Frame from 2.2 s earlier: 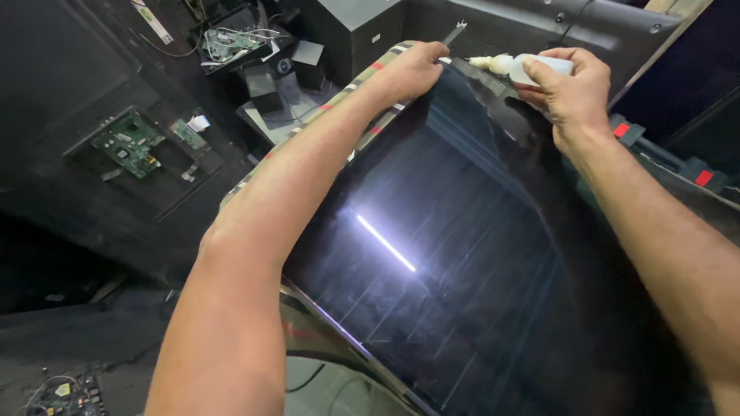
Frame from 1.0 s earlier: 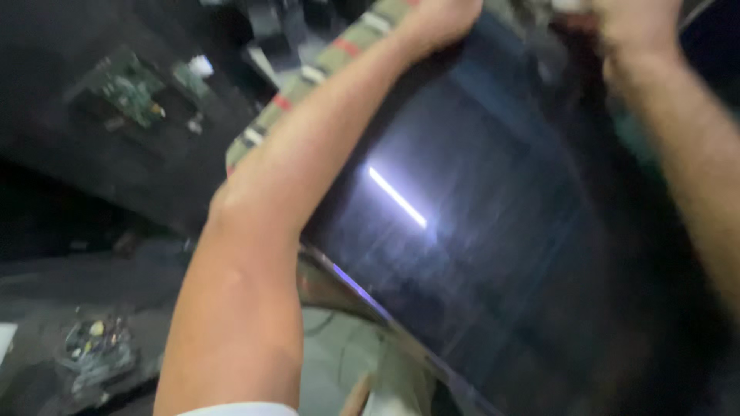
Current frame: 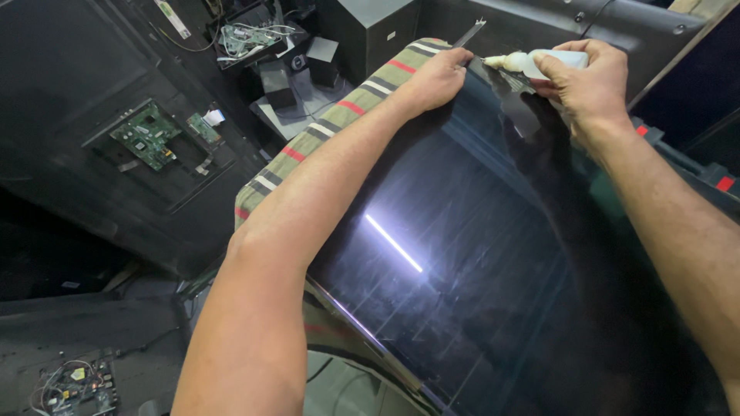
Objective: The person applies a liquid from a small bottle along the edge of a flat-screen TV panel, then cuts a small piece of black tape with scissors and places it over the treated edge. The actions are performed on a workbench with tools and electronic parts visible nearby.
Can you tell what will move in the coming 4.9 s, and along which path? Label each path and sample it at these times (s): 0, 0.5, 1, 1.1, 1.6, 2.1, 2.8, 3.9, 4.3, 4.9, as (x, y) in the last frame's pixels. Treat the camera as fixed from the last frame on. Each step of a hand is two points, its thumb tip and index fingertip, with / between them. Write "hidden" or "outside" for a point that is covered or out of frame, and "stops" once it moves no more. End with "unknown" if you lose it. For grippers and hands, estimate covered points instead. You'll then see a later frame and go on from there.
small white plastic squeeze bottle with nozzle: (543, 64) (543, 62) (550, 62) (552, 63) (560, 66) (567, 69) (578, 76) (621, 95) (634, 107) (662, 122)
left hand: (472, 60)/(486, 47) (476, 59)/(488, 45) (476, 59)/(486, 46) (473, 62)/(483, 49) (474, 60)/(485, 45) (470, 61)/(482, 43) (468, 62)/(476, 50) (471, 63)/(472, 55) (465, 72)/(464, 67) (458, 78)/(456, 70)
right hand: (538, 57)/(550, 50) (537, 55)/(549, 48) (543, 55)/(555, 51) (545, 56)/(556, 52) (553, 60)/(564, 58) (558, 63)/(569, 60) (572, 68)/(580, 66) (616, 87)/(625, 85) (631, 97)/(639, 95) (660, 115)/(666, 112)

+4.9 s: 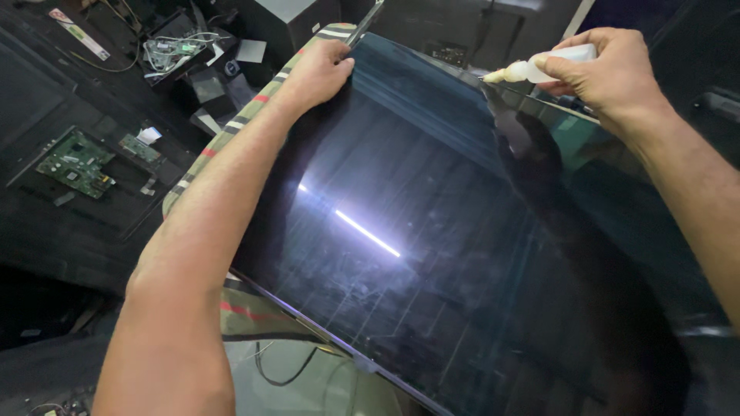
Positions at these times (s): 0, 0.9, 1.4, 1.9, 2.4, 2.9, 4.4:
small white plastic squeeze bottle with nozzle: (548, 66) (586, 81) (606, 88) (626, 98) (647, 105) (671, 116) outside
left hand: (359, 56)/(358, 48) (352, 64)/(348, 55) (346, 68)/(345, 57) (344, 66)/(340, 58) (344, 67)/(343, 59) (343, 69)/(338, 61) (349, 69)/(346, 61)
right hand: (543, 59)/(550, 56) (584, 76)/(590, 69) (604, 82)/(610, 74) (625, 93)/(630, 85) (647, 100)/(652, 93) (671, 111)/(679, 104) outside

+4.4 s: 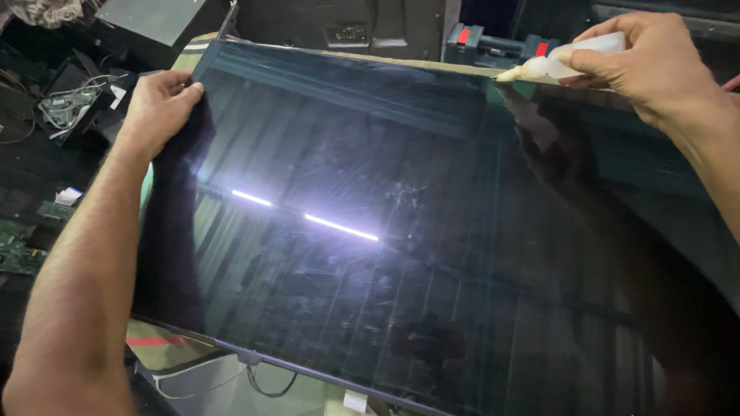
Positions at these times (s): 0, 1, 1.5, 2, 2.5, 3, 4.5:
small white plastic squeeze bottle with nozzle: (570, 60) (622, 75) (651, 81) (679, 85) (728, 89) outside outside
left hand: (203, 83)/(204, 75) (208, 91)/(207, 84) (215, 94)/(212, 84) (223, 95)/(217, 87) (229, 95)/(222, 88) (236, 95)/(224, 86) (253, 99)/(240, 91)
right hand: (570, 58)/(575, 50) (625, 73)/(630, 62) (656, 77)/(660, 65) (687, 79)/(688, 72) outside outside outside

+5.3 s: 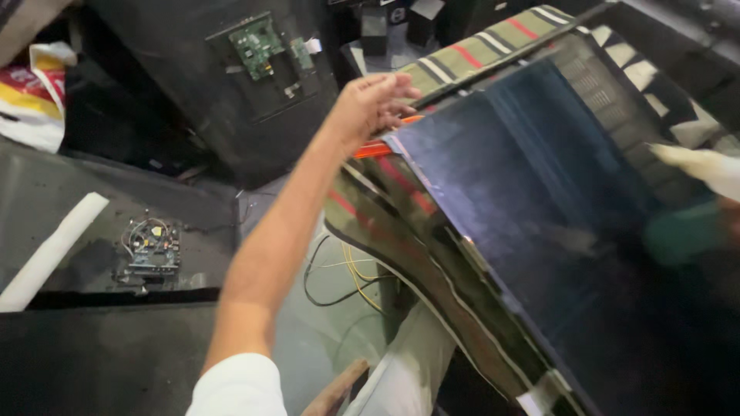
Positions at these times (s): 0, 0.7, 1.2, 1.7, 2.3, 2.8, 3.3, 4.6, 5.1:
small white plastic squeeze bottle with nozzle: hidden (489, 97) (481, 101) (468, 103) (468, 103) (470, 98) (475, 93) (506, 78) (512, 74)
left hand: (393, 79)/(411, 79) (367, 132)/(399, 110) (383, 145)/(394, 114) (379, 146)/(400, 116) (378, 147)/(401, 115) (378, 147)/(403, 120) (371, 147)/(398, 118) stops

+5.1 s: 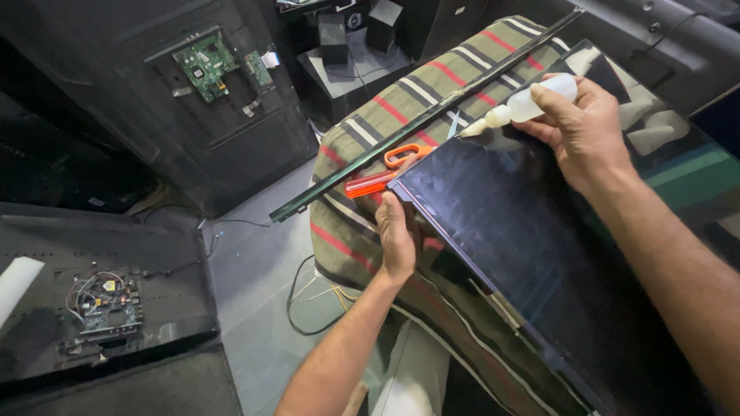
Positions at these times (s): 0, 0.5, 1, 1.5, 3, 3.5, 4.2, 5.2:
small white plastic squeeze bottle with nozzle: (530, 102) (547, 92) (559, 78) (559, 71) (565, 62) (576, 61) (590, 58) (625, 50)
left hand: (385, 193)/(411, 157) (384, 193)/(410, 159) (381, 193)/(406, 160) (376, 194)/(402, 160) (369, 197)/(395, 164) (367, 204)/(393, 171) (371, 211)/(394, 179) (368, 225)/(390, 194)
right hand: (541, 88)/(539, 81) (558, 75)/(559, 71) (570, 61)/(568, 58) (568, 54)/(564, 51) (574, 45)/(571, 44) (583, 44)/(581, 45) (598, 41)/(595, 43) (631, 33)/(631, 36)

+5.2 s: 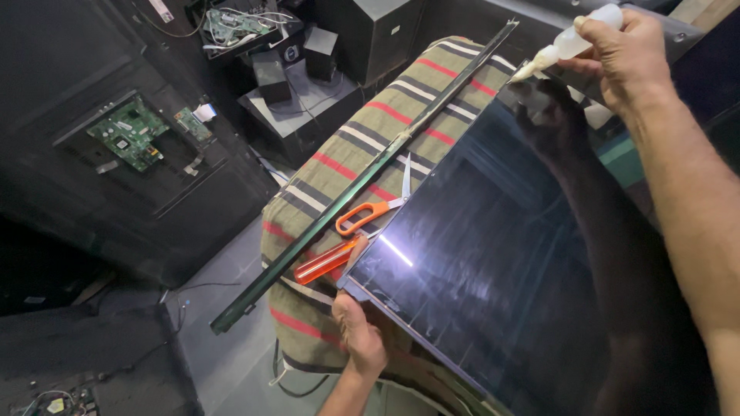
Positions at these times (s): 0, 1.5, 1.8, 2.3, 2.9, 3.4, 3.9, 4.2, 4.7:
small white plastic squeeze bottle with nozzle: (577, 39) (596, 19) (596, 25) (517, 89) (511, 90) (520, 77) (524, 68) (532, 68) (546, 53)
right hand: (580, 21)/(580, 24) outside (615, 0)/(607, 1) (527, 70)/(518, 63) (516, 73)/(511, 62) (523, 60)/(524, 46) (528, 51)/(527, 41) (534, 49)/(533, 42) (549, 34)/(544, 34)

